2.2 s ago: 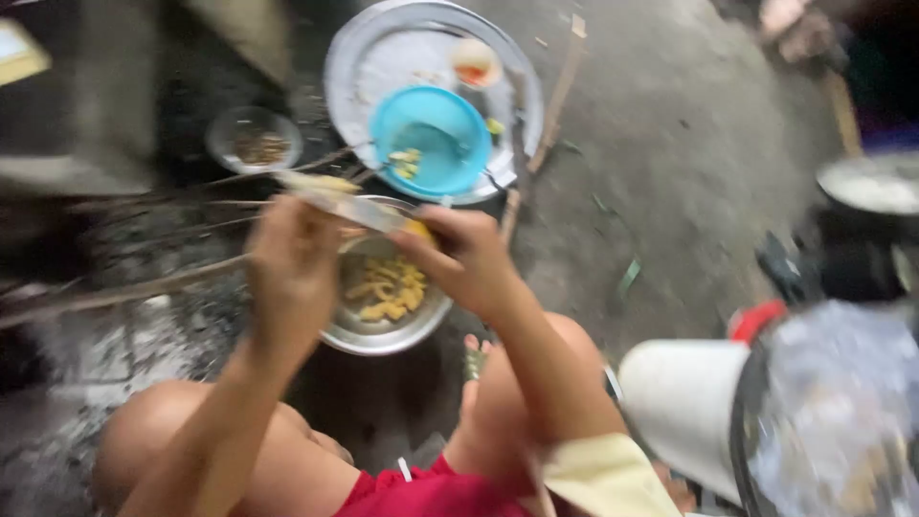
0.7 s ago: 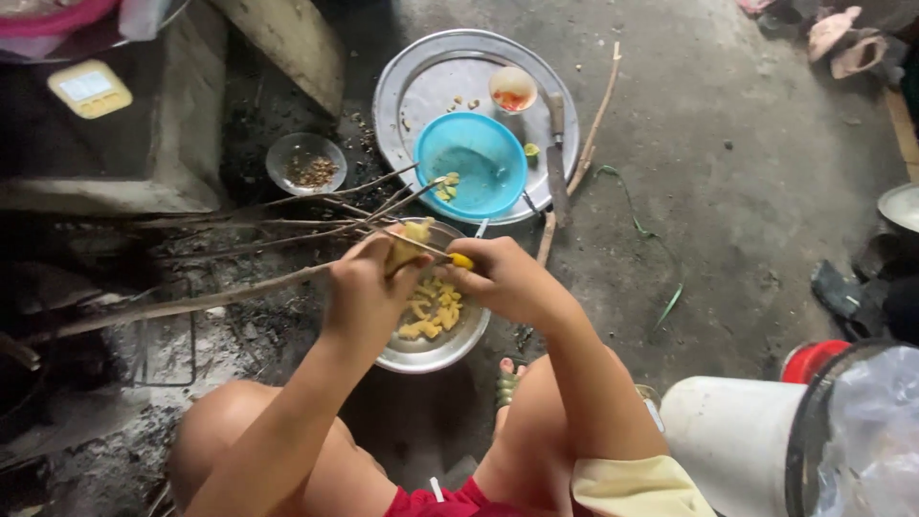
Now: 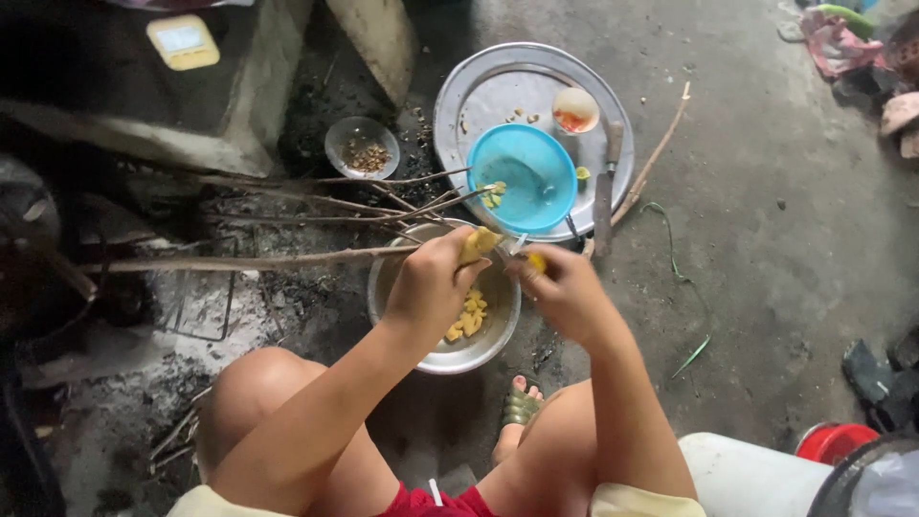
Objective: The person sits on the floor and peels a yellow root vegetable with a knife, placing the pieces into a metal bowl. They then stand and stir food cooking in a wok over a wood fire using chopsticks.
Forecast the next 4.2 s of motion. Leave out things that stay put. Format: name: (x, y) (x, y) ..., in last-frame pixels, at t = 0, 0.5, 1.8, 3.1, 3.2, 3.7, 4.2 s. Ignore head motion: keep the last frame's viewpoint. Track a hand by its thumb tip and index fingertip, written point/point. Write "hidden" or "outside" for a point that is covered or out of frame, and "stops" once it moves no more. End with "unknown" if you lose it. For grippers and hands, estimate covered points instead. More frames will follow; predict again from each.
yellow-handled knife: (514, 250) (517, 266) hidden (541, 259) (534, 263) (526, 285) (538, 251)
piece of yellow ginger root: (478, 244) (460, 224) (460, 207) (505, 275) (501, 277) (491, 277) (491, 279)
left hand: (489, 263)/(476, 234) (468, 244)/(457, 215) (461, 220)/(455, 202) (502, 292)/(499, 259) (498, 292)/(497, 260) (500, 294)/(494, 258) (490, 296)/(484, 266)
right hand: (514, 263)/(509, 271) (526, 279)/(503, 282) (530, 239)/(525, 258) (550, 295)/(524, 316) (543, 299)/(517, 322) (544, 296)/(514, 333) (531, 283)/(537, 304)

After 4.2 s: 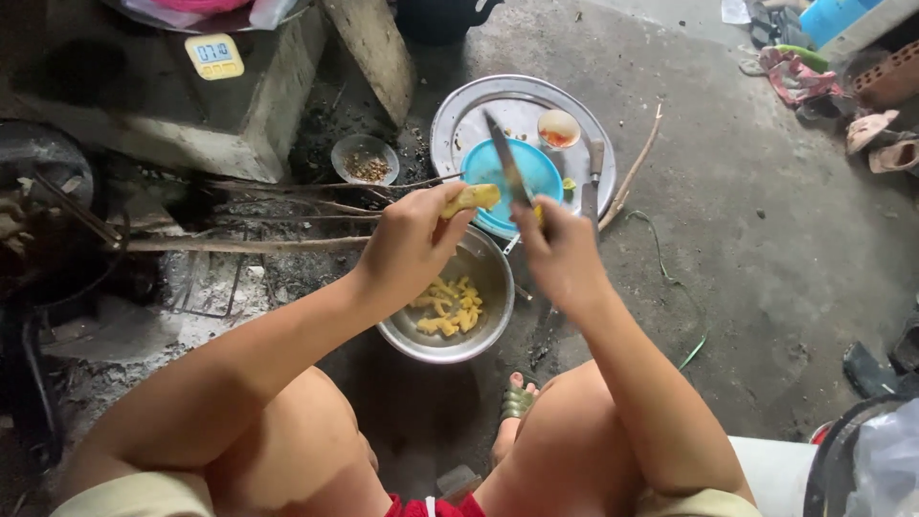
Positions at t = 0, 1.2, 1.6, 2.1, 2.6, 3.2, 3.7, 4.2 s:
yellow-handled knife: (515, 184) (529, 180) (510, 187) (527, 168) (495, 172) (490, 185) (504, 170) (483, 211)
piece of yellow ginger root: (472, 198) (464, 209) (468, 197) (442, 175) (453, 186) (454, 192) (471, 190) (467, 182)
left hand: (472, 213)/(466, 188) (463, 201)/(455, 178) (470, 204)/(465, 176) (450, 178)/(444, 160) (445, 176)/(448, 179) (447, 179)/(454, 186) (448, 181)/(459, 193) (437, 186)/(448, 181)
right hand: (511, 211)/(518, 237) (528, 208)/(521, 222) (528, 218)/(495, 232) (524, 190)/(510, 216) (502, 200)/(483, 217) (507, 221)/(481, 229) (515, 199)/(499, 214) (502, 246)/(495, 231)

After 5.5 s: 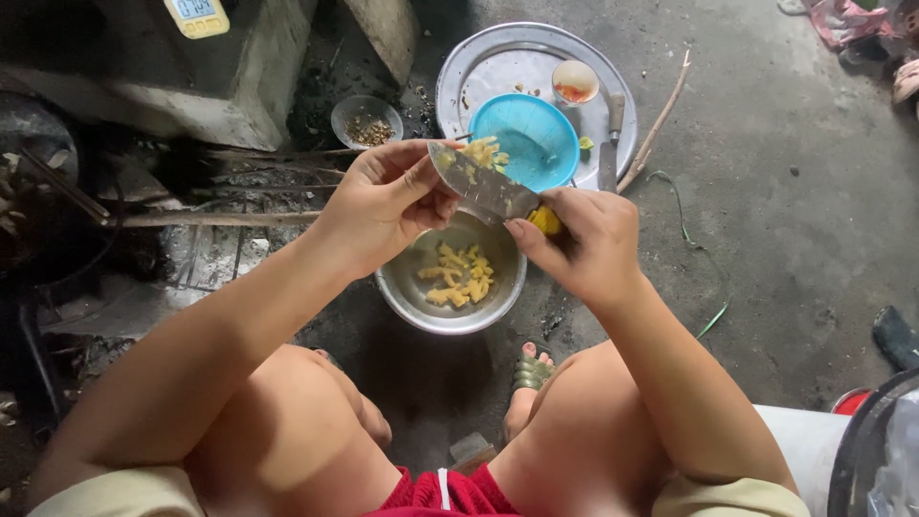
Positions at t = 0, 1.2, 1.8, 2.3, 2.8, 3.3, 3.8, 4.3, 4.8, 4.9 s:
yellow-handled knife: (497, 192) (568, 137) (483, 231) (480, 229) (489, 237) (512, 210) (513, 194) (497, 223) (501, 241) (516, 187)
piece of yellow ginger root: (474, 154) (470, 205) (466, 185) (473, 198) (478, 205) (461, 194) (449, 190) (487, 204) (486, 222) (506, 314)
left hand: (436, 160)/(455, 146) (442, 187)/(470, 189) (438, 171)/(467, 170) (446, 207)/(477, 187) (450, 222)/(478, 199) (445, 196)/(455, 217) (431, 187)/(459, 175) (446, 218)/(470, 197) (456, 234)/(484, 218) (477, 301)/(504, 300)
right hand: (513, 223)/(540, 210) (583, 167)/(585, 197) (508, 259)/(520, 246) (509, 260)/(523, 241) (525, 267)/(540, 239) (541, 242)/(560, 225) (536, 225)/(572, 228) (527, 252)/(547, 230) (531, 262)/(542, 245) (543, 216)/(571, 221)

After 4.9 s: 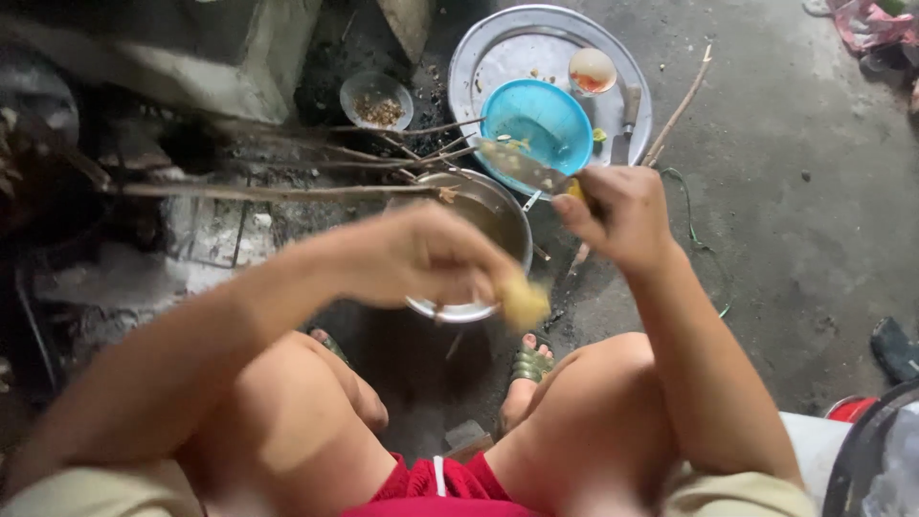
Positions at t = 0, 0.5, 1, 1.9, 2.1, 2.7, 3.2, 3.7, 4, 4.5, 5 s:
yellow-handled knife: (534, 172) (581, 185) (558, 142) (540, 187) (561, 188) (582, 213) (582, 196) stops
piece of yellow ginger root: (523, 302) (492, 202) (495, 203) (445, 269) (447, 261) hidden hidden hidden hidden hidden hidden
left hand: (493, 287)/(521, 287) (469, 202)/(501, 189) (477, 203)/(497, 198) (447, 270)/(437, 269) (445, 257)/(438, 261) (437, 266)/(442, 264) (481, 289)/(491, 279) (474, 297)/(490, 267) (459, 289)/(472, 280) (483, 247)/(477, 231) (459, 225)/(464, 241)
right hand: (561, 203)/(588, 210) (565, 220)/(544, 219) (528, 202)/(525, 192) (549, 227)/(572, 223) (556, 227)/(610, 230) (590, 244)/(618, 250) (593, 233)/(615, 225) (590, 232)/(619, 234) (590, 232)/(615, 230) (590, 228)/(617, 231) (589, 231)/(622, 239)

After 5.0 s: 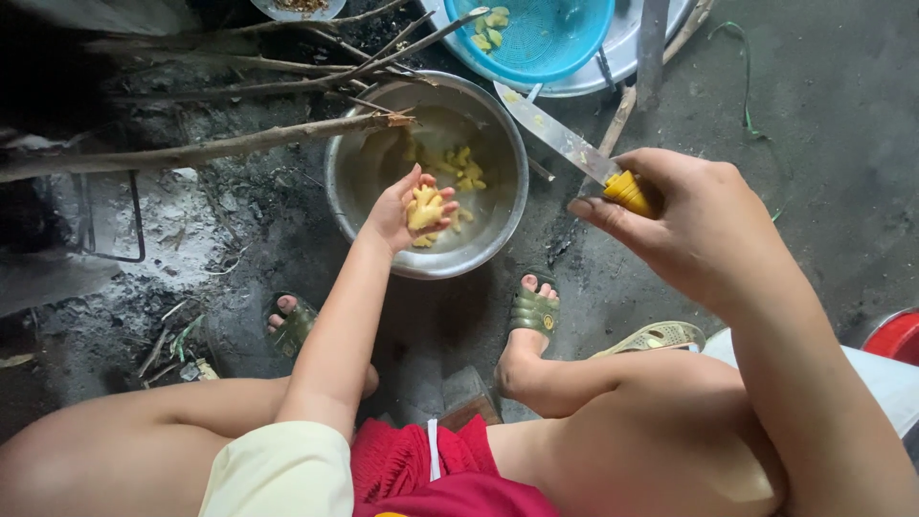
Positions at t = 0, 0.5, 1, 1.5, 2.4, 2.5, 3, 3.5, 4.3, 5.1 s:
yellow-handled knife: (569, 146) (580, 140) (598, 127) (605, 112) (604, 112) (602, 109) (554, 66) (467, 202) (468, 151) (506, 132)
handful of yellow ginger pieces: (425, 208) (428, 184) hidden hidden (469, 182) (479, 174) (399, 175) (391, 207) (391, 196) (412, 175)
left hand: (419, 165)/(429, 185) (433, 179)/(432, 189) (451, 210)/(431, 210) (451, 199)/(445, 203) (476, 207)/(492, 184) (484, 207)/(497, 180) (442, 221)/(439, 184) (421, 256)/(406, 202) (429, 248)/(408, 160) (434, 223)/(415, 145)
right hand: (576, 209)/(628, 215) (585, 205)/(624, 202) (596, 192)/(638, 195) (607, 177)/(649, 190) (594, 180)/(649, 198) (594, 178)/(630, 186) (568, 175)/(590, 126) (487, 252)/(488, 251) (499, 234)/(469, 267) (550, 199)/(487, 265)

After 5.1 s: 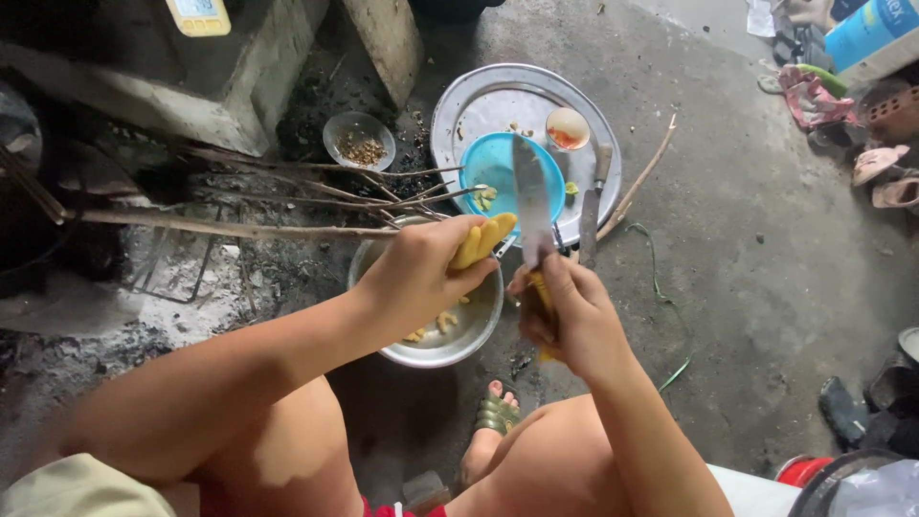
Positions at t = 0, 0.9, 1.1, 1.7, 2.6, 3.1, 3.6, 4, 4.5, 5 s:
yellow-handled knife: (536, 223) (516, 226) (510, 227) (518, 214) (519, 230) (509, 227) (508, 228) (514, 233) (507, 231) (497, 237)
left hand: (489, 266)/(486, 226) (490, 267)/(486, 233) (487, 265)/(484, 233) (491, 265)/(483, 233) (486, 267)/(492, 237) (486, 273)/(474, 254) (482, 261)/(473, 247) (483, 258)/(478, 241) (480, 263)/(471, 247) (475, 260)/(458, 258)
right hand: (554, 253)/(516, 290) (531, 261)/(508, 288) (522, 260)/(497, 288) (527, 246)/(502, 274) (539, 247)/(500, 288) (521, 262)/(517, 281) (514, 259)/(506, 285) (535, 247)/(504, 285) (517, 253)/(500, 281) (509, 261)/(509, 285)

